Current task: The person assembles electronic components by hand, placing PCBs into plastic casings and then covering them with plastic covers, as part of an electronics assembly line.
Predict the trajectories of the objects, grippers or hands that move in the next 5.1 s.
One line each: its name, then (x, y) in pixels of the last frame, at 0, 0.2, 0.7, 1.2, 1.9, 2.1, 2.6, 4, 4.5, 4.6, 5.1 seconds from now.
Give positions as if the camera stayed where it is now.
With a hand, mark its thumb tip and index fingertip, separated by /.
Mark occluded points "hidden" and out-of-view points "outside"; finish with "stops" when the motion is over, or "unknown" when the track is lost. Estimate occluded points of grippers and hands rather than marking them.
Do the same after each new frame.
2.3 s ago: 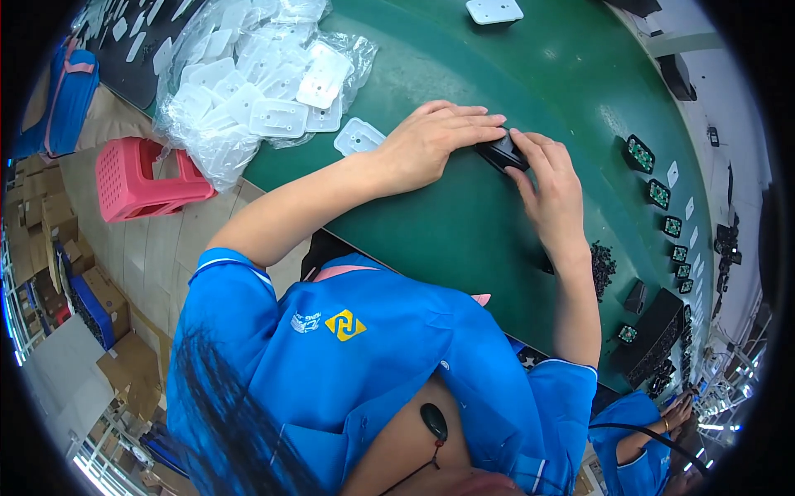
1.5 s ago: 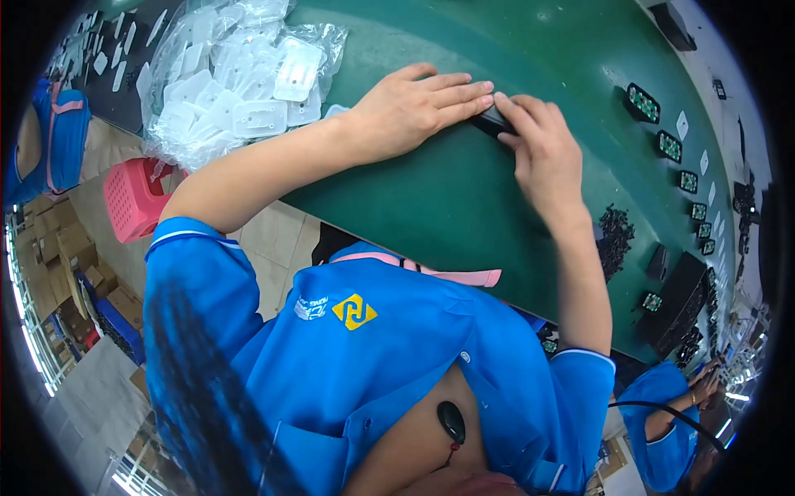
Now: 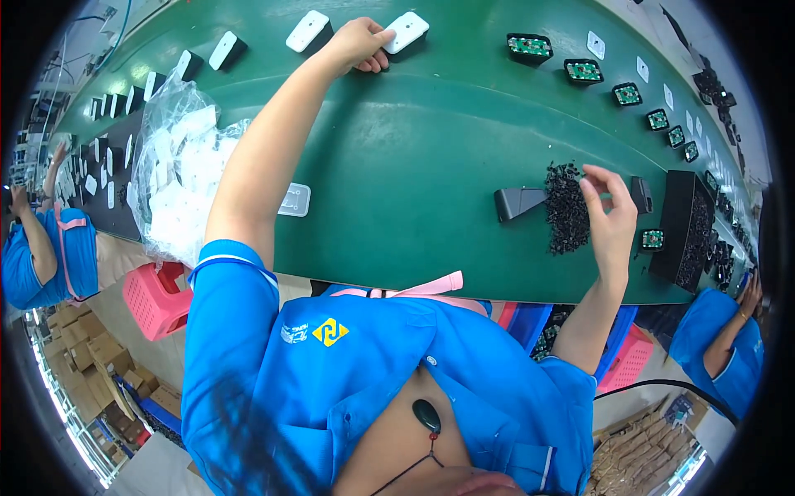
black plastic casing with circuit board: (407, 45) (346, 44) stops
white plastic cover: (405, 30) (352, 29) stops
black plastic casing with circuit board: (529, 48) (529, 48) (529, 48) (529, 48) (529, 48) (529, 48) (529, 48) (529, 48) (470, 33) (443, 54) (364, 189)
white plastic cover: (291, 200) (291, 200) (294, 196) (377, 218) (422, 185) (421, 185) (422, 178) (380, 151) (368, 148) (364, 148) (337, 154)
small black plastic button: hidden hidden hidden (536, 172) (441, 186) (409, 192) (407, 188) (373, 145) (366, 140) (362, 141) (345, 146)
left hand: (396, 35)/(383, 39) (373, 33)/(352, 15) (281, 214)/(280, 182) (366, 230)/(388, 216) (409, 196)/(418, 193) (409, 201)/(417, 180) (402, 194)/(407, 180) (358, 137)/(360, 134) (364, 128)/(364, 118) (360, 132)/(354, 115) (393, 212)/(384, 156)
right hand: (583, 183)/(585, 169) (567, 201)/(576, 187) (578, 189)/(581, 188) (548, 175)/(543, 161) (431, 196)/(437, 188) (426, 198)/(431, 194) (425, 193)/(433, 195) (434, 111)/(450, 79) (483, 46)/(482, 18) (459, 72)/(464, 40) (412, 187)/(412, 165)

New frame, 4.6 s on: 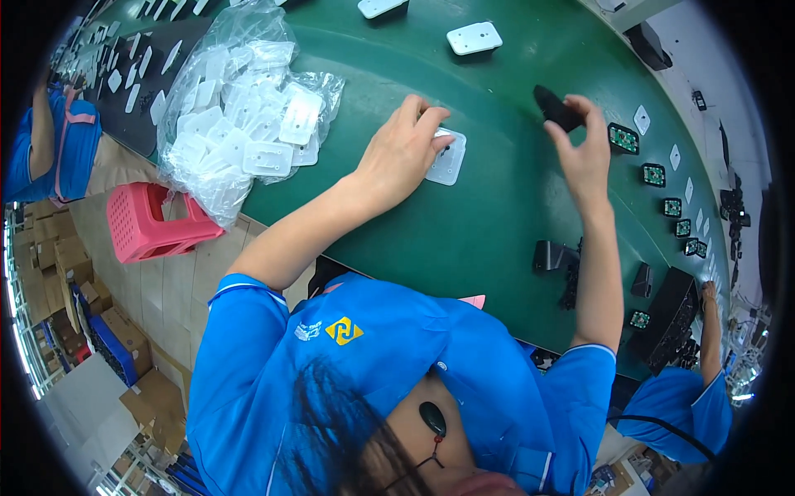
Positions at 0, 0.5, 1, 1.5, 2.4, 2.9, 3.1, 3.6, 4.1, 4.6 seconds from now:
black plastic casing with circuit board: (558, 109) (478, 217) (489, 257) (530, 194) (449, 168) (441, 165) (454, 165) (517, 90) (506, 77) (492, 70)
white plastic cover: (446, 156) (443, 159) (443, 159) (452, 152) hidden hidden hidden (518, 97) (505, 64) (491, 56)
left hand: (444, 138)/(445, 120) (467, 235)/(481, 180) (471, 267)/(504, 216) (453, 181)/(451, 135) (419, 174)/(456, 150) (411, 172)/(447, 154) (424, 178)/(455, 154) (502, 94)/(495, 86) (491, 67)/(473, 69) (393, 125)/(387, 114)
right hand: (551, 123)/(569, 99) (496, 220)/(506, 201) (526, 249)/(490, 233) (540, 198)/(546, 178) (472, 183)/(469, 156) (471, 184)/(460, 158) (465, 178)/(467, 154) (598, 147)/(597, 137) (579, 229)/(589, 224) (598, 225)/(599, 221)

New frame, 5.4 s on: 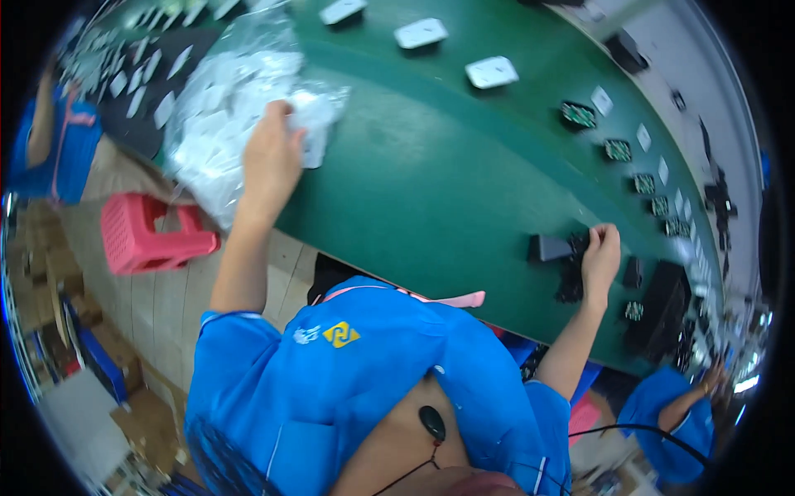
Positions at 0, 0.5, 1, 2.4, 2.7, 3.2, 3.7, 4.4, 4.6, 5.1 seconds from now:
black plastic casing with circuit board: (578, 115) (578, 115) (578, 115) (578, 115) (578, 115) (578, 115) (578, 115) (578, 115) (578, 115) (558, 96)
white plastic cover: (307, 114) (422, 174) (515, 199) (508, 193) (509, 197) (506, 201) (498, 208) (493, 188) (464, 158) (461, 173)
small black plastic button: hidden (593, 230) (521, 223) (499, 202) (496, 202) (492, 203) (489, 204) (486, 181) (462, 152) (463, 163)
left hand: (299, 130)/(289, 109) (392, 174)/(421, 161) (504, 214)/(522, 197) (485, 202)/(492, 191) (486, 207)/(494, 200) (486, 208)/(486, 206) (486, 209)/(482, 205) (466, 171)/(473, 162) (449, 138)/(452, 137) (461, 159)/(462, 144)
right hand: (594, 231)/(598, 232) (597, 229)/(597, 222) (531, 216)/(537, 204) (503, 209)/(511, 217) (499, 208)/(507, 216) (498, 209)/(506, 219) (496, 217)/(515, 200) (492, 196)/(505, 187) (537, 134)/(559, 110) (547, 106)/(561, 81)

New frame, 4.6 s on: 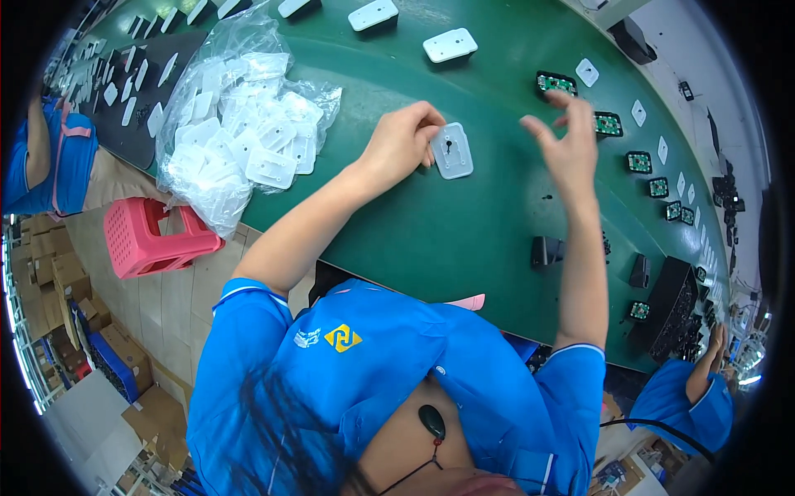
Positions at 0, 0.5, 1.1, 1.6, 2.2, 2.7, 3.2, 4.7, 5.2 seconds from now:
black plastic casing with circuit board: (555, 86) (548, 83) (516, 146) (449, 162) (456, 157) (509, 85) (501, 72) (464, 56) (464, 56)
white plastic cover: (451, 150) (446, 162) (451, 161) hidden hidden (512, 91) (504, 63) (462, 43) (462, 43)
small black plastic button: (448, 144) (450, 155) (464, 161) hidden hidden hidden hidden hidden hidden
small black plastic button: hidden hidden hidden hidden hidden hidden hidden (609, 213) (470, 183)
left hand: (434, 129)/(438, 129) (448, 151)/(448, 135) (438, 171)/(453, 145) (416, 166)/(443, 142) (433, 177)/(452, 143) (498, 88)/(487, 88) (489, 62)/(476, 58) (255, 113)/(252, 117) (399, 184)/(410, 168)
right hand: (526, 122)/(550, 97) (539, 93)/(553, 67) (528, 163)/(533, 138) (477, 177)/(469, 149) (477, 168)/(464, 144) (605, 155)/(601, 143) (599, 235)/(605, 235) (617, 212)/(620, 207) (481, 180)/(494, 166)

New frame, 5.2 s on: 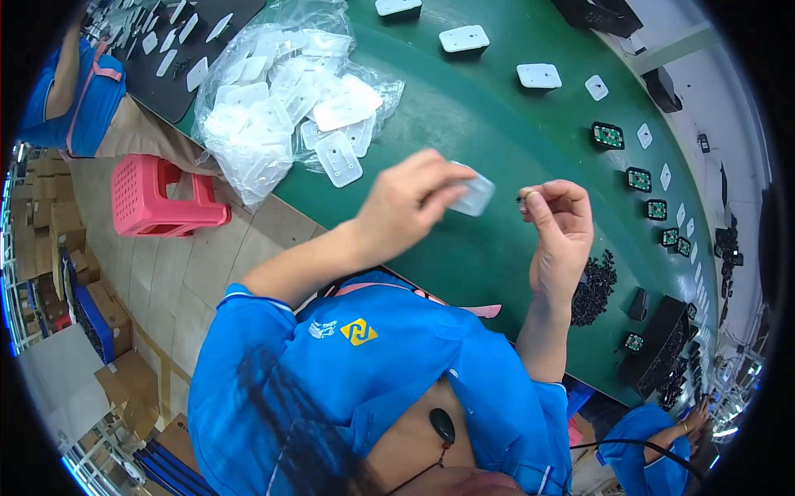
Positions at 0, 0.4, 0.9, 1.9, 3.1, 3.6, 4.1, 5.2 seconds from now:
black plastic casing with circuit board: (607, 136) (607, 136) (607, 136) (607, 136) (597, 115) (556, 181) (561, 185) (501, 159)
white plastic cover: (466, 190) (506, 195) (505, 201) (503, 208) (488, 166) (498, 160) (504, 149) hidden
small black plastic button: (520, 200) (513, 201) (504, 202) (495, 205) (490, 157) hidden hidden hidden
left hand: (454, 189)/(467, 176) (495, 208)/(506, 201) (489, 206)/(493, 182) (493, 212)/(488, 208) (484, 140)/(491, 136) (507, 183)/(492, 141) (493, 179)/(493, 151) (462, 164)/(498, 144)
right hand: (532, 199)/(544, 188) (515, 208)/(522, 203) (510, 215)/(518, 216) (499, 220)/(517, 205) (592, 121)/(598, 102) (551, 185)/(550, 157) (567, 195)/(573, 166) (518, 175)/(513, 146)

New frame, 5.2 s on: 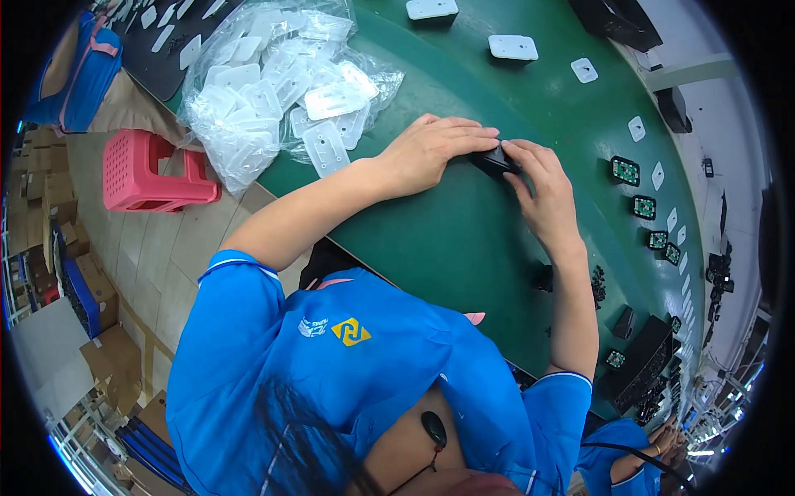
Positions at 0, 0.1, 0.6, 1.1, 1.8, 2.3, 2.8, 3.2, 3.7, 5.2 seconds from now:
black plastic casing with circuit board: (493, 159) (493, 155) (513, 134) (541, 166) (551, 110) (541, 106) (568, 146) (584, 210) (576, 231) (536, 81)
white plastic cover: hidden hidden (507, 144) (532, 157) (547, 97) (538, 92) (560, 138) (571, 199) (556, 218) (531, 68)
black plastic casing shell: (544, 278) (544, 278) (544, 278) (544, 278) (544, 278) (544, 278) (544, 278) (544, 278) (544, 278) (570, 272)
left hand: (453, 158)/(493, 142) (453, 158)/(492, 143) (496, 138)/(489, 131) (524, 147)/(518, 146) (543, 90)/(530, 90) (530, 88)/(521, 84) (553, 128)/(550, 115) (563, 188)/(558, 172) (549, 210)/(552, 191) (524, 56)/(523, 37)
right hand: (510, 176)/(508, 146) (511, 175)/(505, 145) (534, 137)/(526, 121) (542, 164)/(548, 141) (626, 256)/(627, 241) (610, 276)/(608, 262) (602, 185)/(613, 167) (606, 203)/(589, 180) (575, 223)/(577, 194) (559, 275)/(581, 254)

